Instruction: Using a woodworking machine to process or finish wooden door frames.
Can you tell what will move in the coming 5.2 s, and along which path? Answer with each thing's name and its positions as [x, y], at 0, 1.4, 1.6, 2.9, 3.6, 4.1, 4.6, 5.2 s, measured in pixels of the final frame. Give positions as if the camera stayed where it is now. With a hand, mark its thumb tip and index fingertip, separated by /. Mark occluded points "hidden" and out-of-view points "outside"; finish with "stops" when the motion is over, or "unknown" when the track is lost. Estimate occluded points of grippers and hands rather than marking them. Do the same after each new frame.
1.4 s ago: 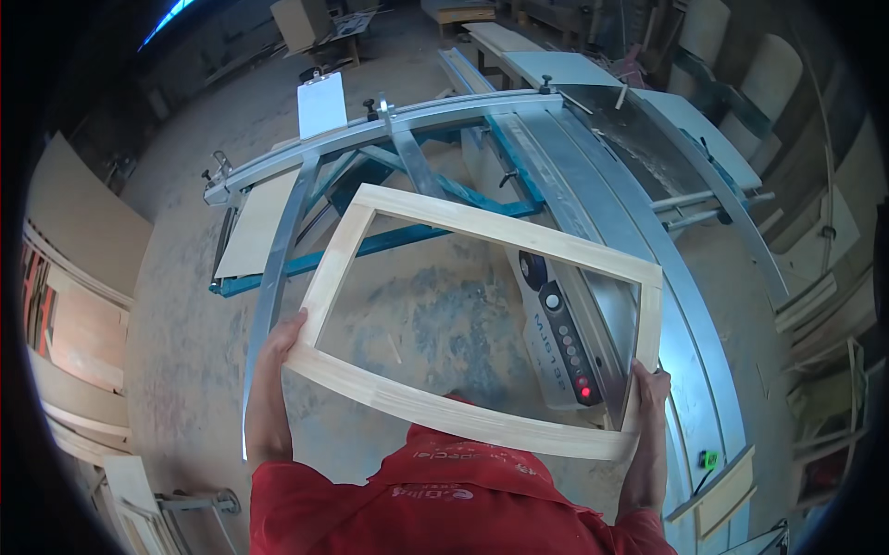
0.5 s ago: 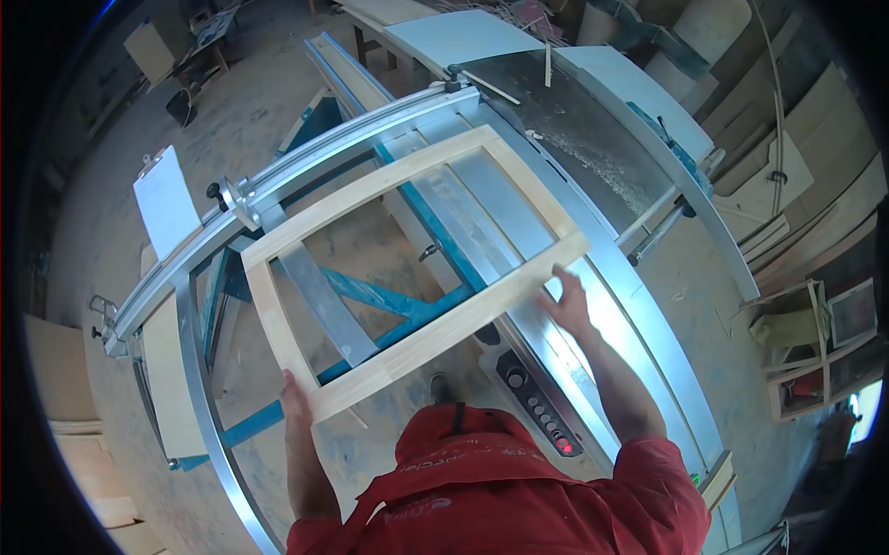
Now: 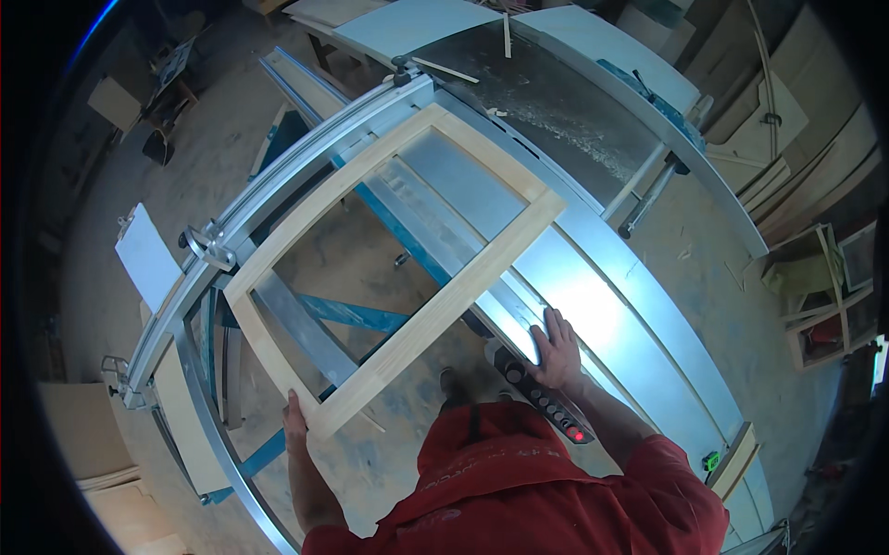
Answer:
rectangular wooden door frame: [392, 264] [399, 235] [397, 232] [433, 257] [428, 260] [403, 201] [482, 136] [512, 125]
aluminium sliding saw table with crosscut fence: [563, 284] [526, 224] stops
left hand: [289, 389]/[305, 397] [325, 344]/[301, 354] [316, 334]/[292, 343] [234, 273]/[235, 287] [234, 276]/[236, 292] [322, 200]/[304, 181] [409, 133]/[386, 94] [415, 123]/[392, 86]
right hand: [529, 364]/[536, 329] [578, 170]/[596, 186] [576, 165]/[595, 185] [603, 162]/[607, 177] [600, 163]/[606, 183] [573, 164]/[584, 180] [593, 144]/[602, 153] [594, 130]/[604, 135]

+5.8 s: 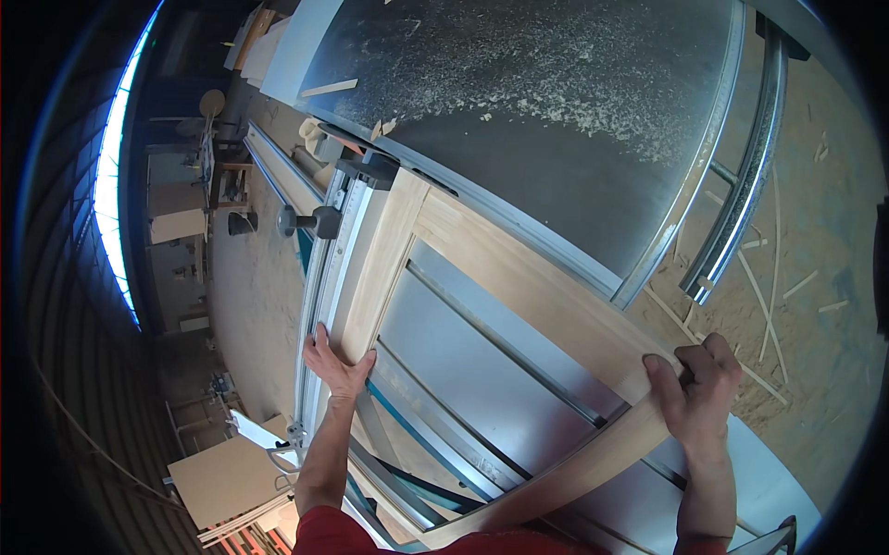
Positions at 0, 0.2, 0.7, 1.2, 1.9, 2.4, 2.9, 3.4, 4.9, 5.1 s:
rectangular wooden door frame: [476, 386] [454, 406] [413, 447] [379, 422] [369, 398] [372, 396] [373, 391] [379, 393] [390, 394] [390, 393]
aluminium sliding saw table with crosscut fence: [563, 437] [563, 437] [563, 437] [526, 434] [503, 407] [497, 405] [490, 402] [491, 401] [485, 389] [482, 388]
left hand: [376, 353]/[319, 326] [369, 361]/[312, 337] [360, 377]/[311, 353] [344, 355]/[301, 331] [335, 335]/[292, 312] [334, 332]/[291, 309] [331, 327]/[288, 307] [333, 324]/[290, 303] [328, 311]/[288, 294] [327, 309]/[287, 292]
right hand: [653, 364]/[677, 362] [636, 390]/[664, 389] [597, 428]/[626, 421] [454, 489]/[457, 478] [442, 462]/[446, 454] [443, 458]/[446, 451] [441, 454]/[444, 445] [445, 452]/[447, 444] [447, 442]/[452, 437] [446, 442]/[452, 437]

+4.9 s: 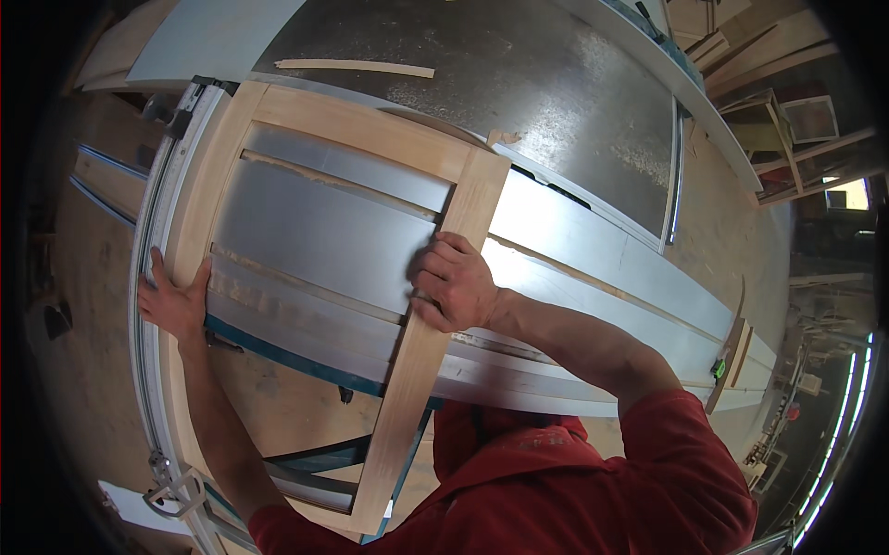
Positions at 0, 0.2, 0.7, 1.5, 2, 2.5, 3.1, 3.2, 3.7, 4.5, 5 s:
rectangular wooden door frame: [320, 302] [320, 302] [313, 314] [335, 331] [317, 348] [295, 362] [300, 382] [308, 393] [341, 399] [494, 451] [575, 392]
aluminium sliding saw table with crosscut fence: [403, 277] [401, 277] [396, 275] [409, 279] [402, 283] [397, 302] [404, 337] [417, 340] [485, 240] stops
left hand: [201, 262]/[153, 246] [199, 260]/[151, 244] [196, 261]/[148, 246] [197, 286]/[146, 261] [193, 295]/[140, 269] [208, 299]/[152, 280] [222, 320]/[168, 302] [232, 328]/[181, 310] [308, 505]/[282, 515] [539, 487]/[538, 479] [580, 483]/[567, 477]
right hand: [419, 302]/[424, 288] [418, 303]/[424, 288] [419, 300]/[425, 285] [431, 331]/[435, 300] [430, 328]/[425, 301] [446, 286]/[458, 249] [544, 146]/[530, 142] [578, 166]/[563, 154] [581, 367]/[601, 344] [598, 449]/[612, 428] [635, 424]/[655, 400]

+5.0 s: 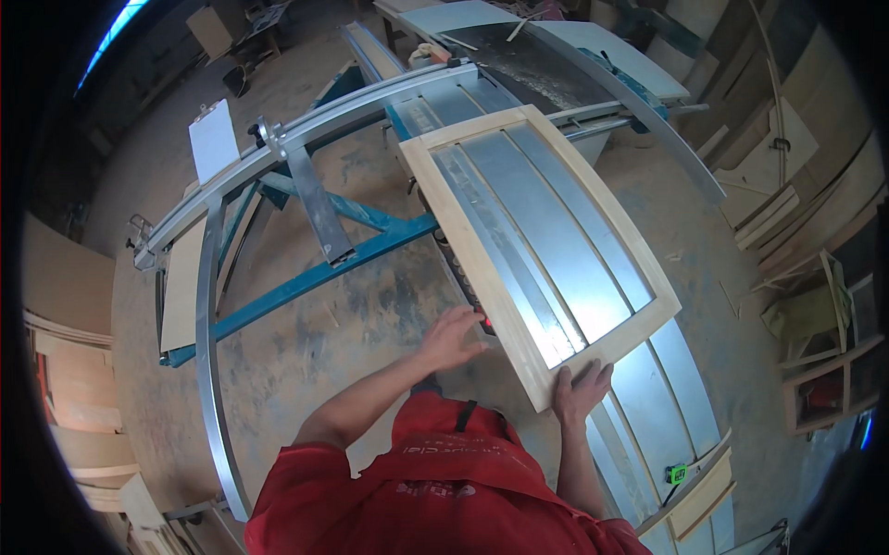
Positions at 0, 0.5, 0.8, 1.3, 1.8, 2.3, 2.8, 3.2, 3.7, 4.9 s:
rectangular wooden door frame: [539, 247] [517, 227] [515, 223] [459, 212] [426, 180] [417, 171] [421, 153] [433, 131] [450, 120] [450, 114]
aluminium sliding saw table with crosscut fence: [549, 243] [549, 243] [549, 243] [549, 243] [549, 243] [549, 243] [549, 243] [549, 243] [549, 243] [443, 232]
left hand: [483, 344]/[481, 320] [443, 262]/[465, 228] [443, 231]/[466, 209] [389, 288]/[404, 259] [410, 263]/[405, 234] [411, 256]/[403, 226] [392, 242]/[386, 213] [397, 117]/[389, 89] [411, 107]/[396, 70] [397, 91]/[381, 59]
right hand: [566, 372]/[597, 360] [520, 369]/[552, 363] [516, 350]/[546, 354] [565, 316]/[594, 308] [562, 204]/[580, 191] [545, 174]/[557, 163] [504, 176]/[513, 165] [497, 163]/[506, 155] [493, 153]/[500, 145] [478, 132]/[487, 126]

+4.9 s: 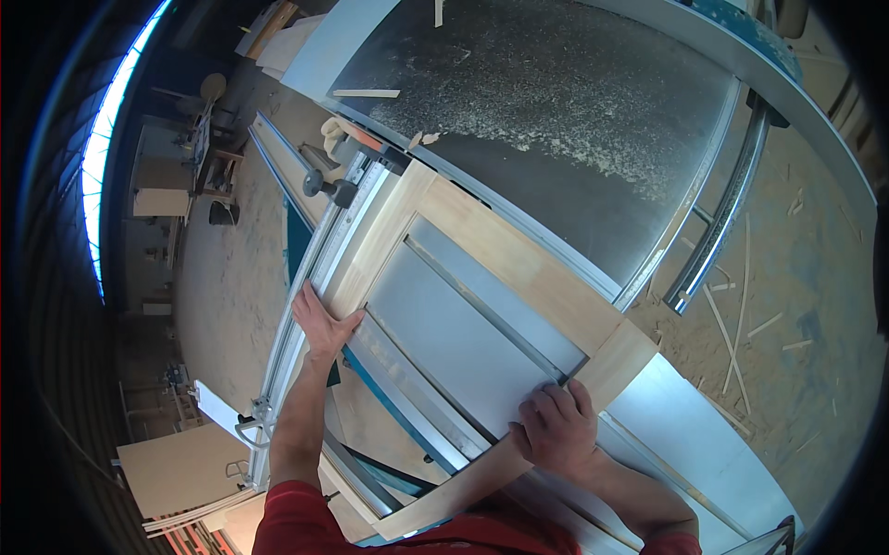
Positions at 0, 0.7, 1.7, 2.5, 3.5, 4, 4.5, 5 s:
rectangular wooden door frame: [458, 358] [427, 335] [365, 306] [374, 317] [371, 312] [375, 311] [367, 389] [380, 520]
aluminium sliding saw table with crosscut fence: [535, 395] [496, 363] [439, 329] [438, 324] [432, 315] [436, 310] [451, 358] [541, 301]
left hand: [364, 312]/[306, 281] [354, 289]/[302, 259] [328, 256]/[288, 230] [329, 251]/[289, 227] [324, 242]/[285, 220] [328, 239]/[287, 215] [403, 459]/[382, 426] outside/[409, 553]
right hand: [519, 427]/[528, 409] [488, 392]/[499, 381] [424, 339]/[431, 328] [428, 335]/[436, 328] [426, 328]/[437, 318] [435, 328]/[448, 320] [455, 378]/[471, 370] [574, 499]/[585, 463]

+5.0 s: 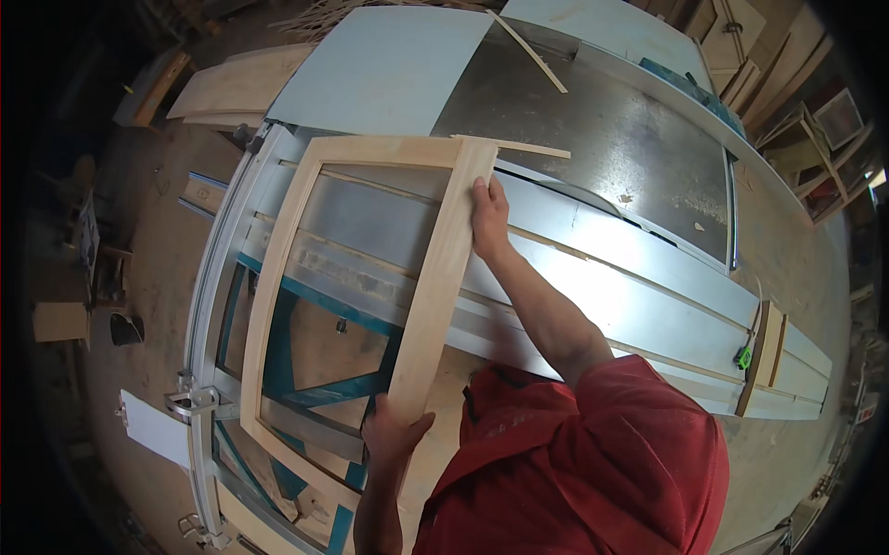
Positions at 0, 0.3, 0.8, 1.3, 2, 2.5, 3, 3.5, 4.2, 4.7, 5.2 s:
rectangular wooden door frame: [354, 305] [346, 320] [433, 395] [479, 420] [489, 459] [517, 510] outside outside outside hidden hidden
aluminium sliding saw table with crosscut fence: [424, 257] [424, 257] [424, 257] [569, 303] [597, 319] [673, 397] [590, 489] [682, 522] hidden hidden hidden
left hand: [427, 418]/[391, 402] [411, 453]/[375, 434] [498, 498]/[468, 489] [543, 505]/[517, 499] [551, 530]/[523, 525] [579, 554]/[555, 551] outside outside outside unknown
right hand: [479, 179]/[478, 175] [482, 150]/[464, 149] [542, 226]/[524, 233] [577, 352]/[574, 326] [588, 380]/[586, 357] [657, 457]/[665, 431] [644, 516]/[654, 496] [683, 537]/[691, 519] outside outside unknown

